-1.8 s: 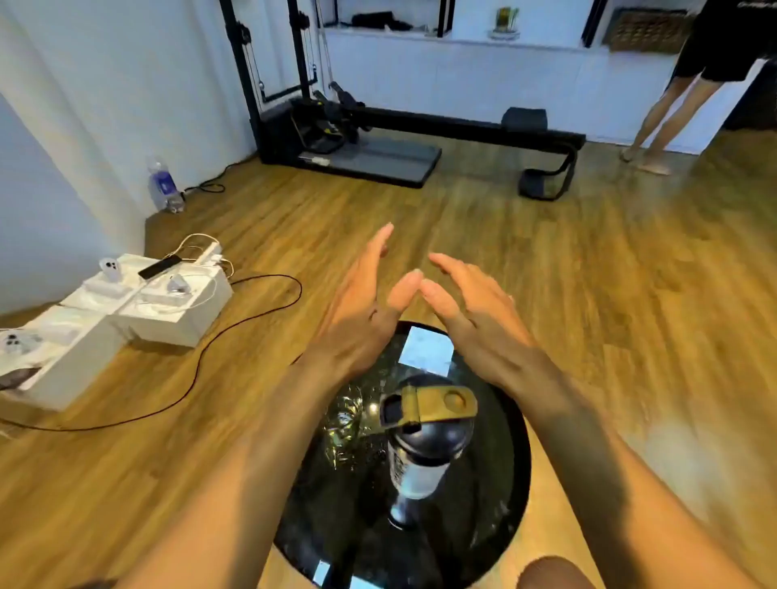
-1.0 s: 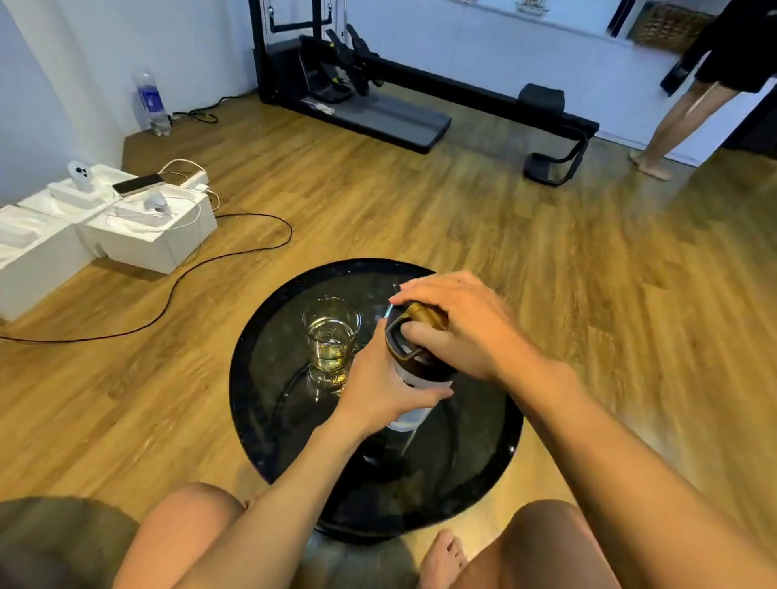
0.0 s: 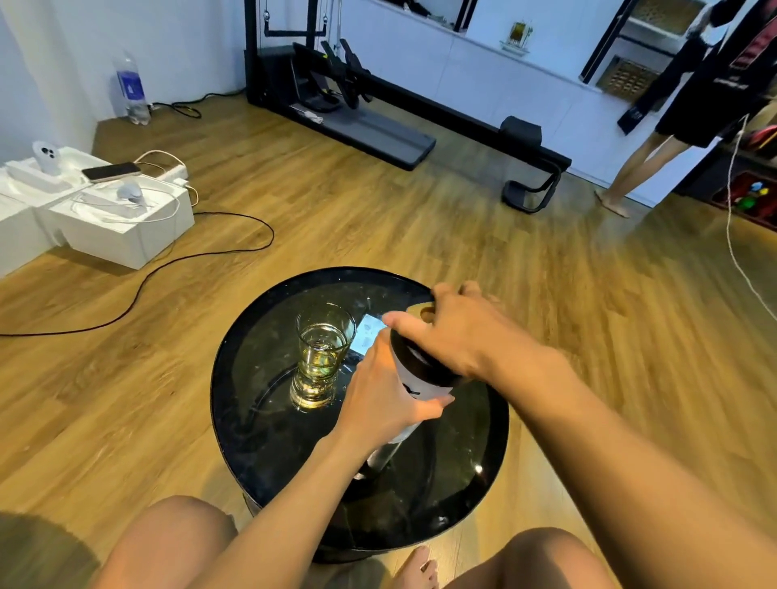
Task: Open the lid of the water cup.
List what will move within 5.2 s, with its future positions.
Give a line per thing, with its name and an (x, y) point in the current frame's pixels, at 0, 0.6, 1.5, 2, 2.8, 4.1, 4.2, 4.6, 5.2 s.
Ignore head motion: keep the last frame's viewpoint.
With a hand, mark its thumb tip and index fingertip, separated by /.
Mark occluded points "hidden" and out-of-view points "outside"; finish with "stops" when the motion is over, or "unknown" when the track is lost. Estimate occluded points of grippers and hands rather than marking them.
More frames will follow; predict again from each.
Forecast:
black shaker lid with gold flip cap: (431, 342) (432, 341) (431, 342) (433, 345) (432, 342) (444, 331) stops
right hand: (391, 322)/(427, 297) (379, 322)/(428, 285) (393, 306)/(405, 300) (390, 313)/(396, 301) (385, 317)/(431, 278) (422, 331)/(429, 275) (428, 335)/(438, 272) (413, 309)/(426, 286) (433, 310)/(453, 287)

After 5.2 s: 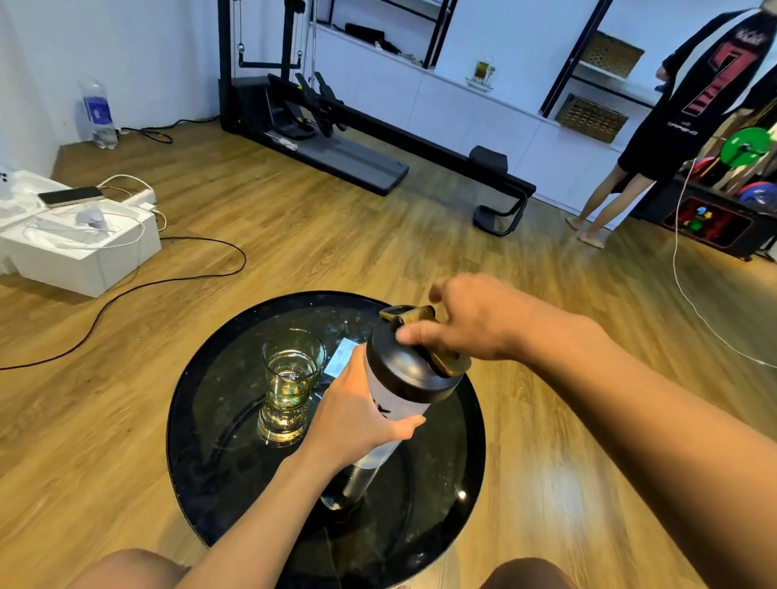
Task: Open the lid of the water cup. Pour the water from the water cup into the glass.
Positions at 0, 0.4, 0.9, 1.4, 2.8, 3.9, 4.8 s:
translucent plastic shaker cup with black lettering: (391, 410) (390, 410) (390, 409) (390, 408) (390, 399) (394, 390) (381, 416)
black shaker lid with gold flip cap: (415, 355) (414, 353) (413, 353) (414, 354) (421, 341) (424, 443) hidden
left hand: (421, 419)/(386, 348) (421, 419)/(386, 351) (422, 420)/(386, 354) (421, 418)/(386, 355) (420, 418)/(382, 351) (419, 431)/(366, 353) (385, 396)/(361, 380)
right hand: (401, 335)/(422, 310) (396, 337)/(418, 323) (414, 332)/(393, 309) (417, 310)/(383, 295) (433, 337)/(420, 308) (422, 440)/(440, 416) (354, 431)/(378, 345)

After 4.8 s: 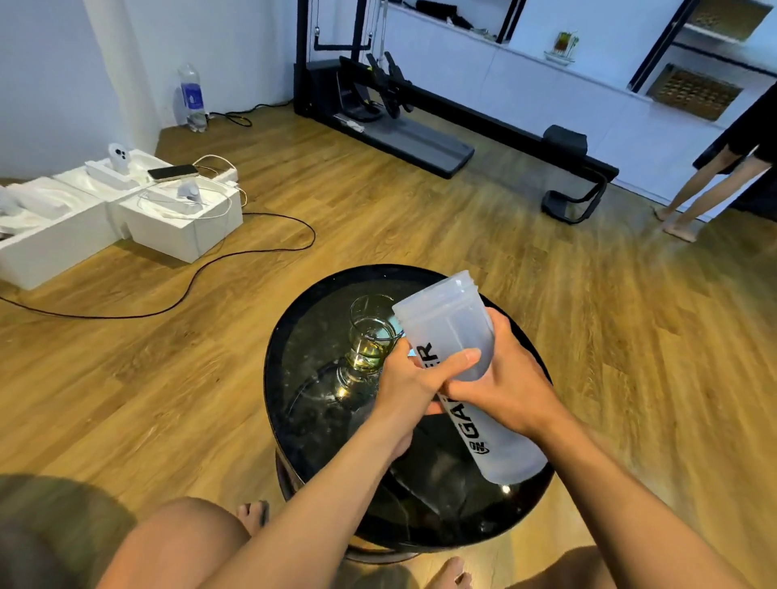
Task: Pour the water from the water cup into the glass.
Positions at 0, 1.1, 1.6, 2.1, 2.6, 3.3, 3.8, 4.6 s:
left hand: (475, 360)/(447, 344) (467, 349)/(449, 342) stops

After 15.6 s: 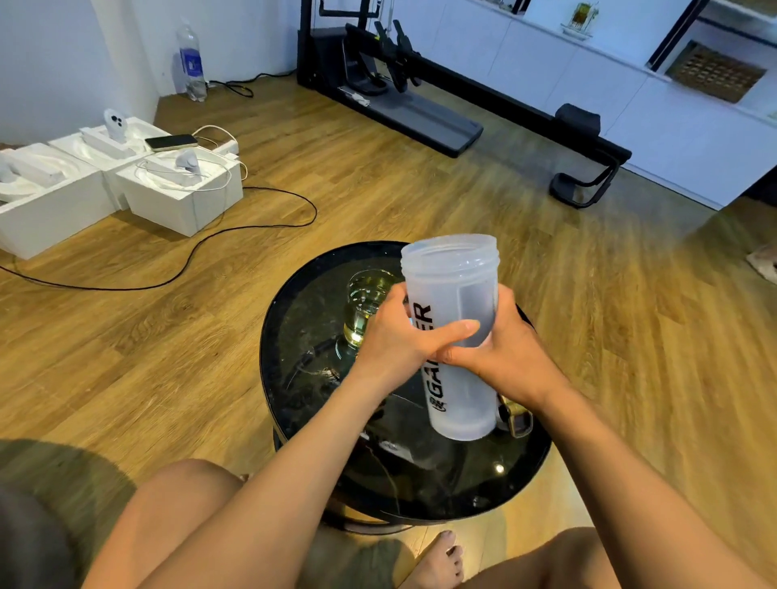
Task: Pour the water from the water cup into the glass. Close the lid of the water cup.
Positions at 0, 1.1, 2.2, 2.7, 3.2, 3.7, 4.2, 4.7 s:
translucent plastic shaker cup with black lettering: (455, 338) (523, 389) (523, 389) (454, 372) stops
black shaker lid with gold flip cap: (510, 413) (512, 402) (590, 287) (473, 290) (483, 304) (477, 309) (484, 301) (482, 314)
left hand: (476, 328)/(434, 290) (507, 470)/(469, 401) (573, 356)/(582, 256) (487, 367)/(426, 259) (488, 370)/(450, 298) (487, 370)/(450, 299) (485, 370)/(444, 306) (499, 372)/(440, 298)
right hand: (430, 355)/(470, 285) (492, 428)/(521, 373) (548, 337)/(579, 238) (447, 338)/(465, 251) (441, 344)/(448, 258) (449, 363)/(430, 267) (447, 343)/(437, 256) (420, 319)/(463, 265)

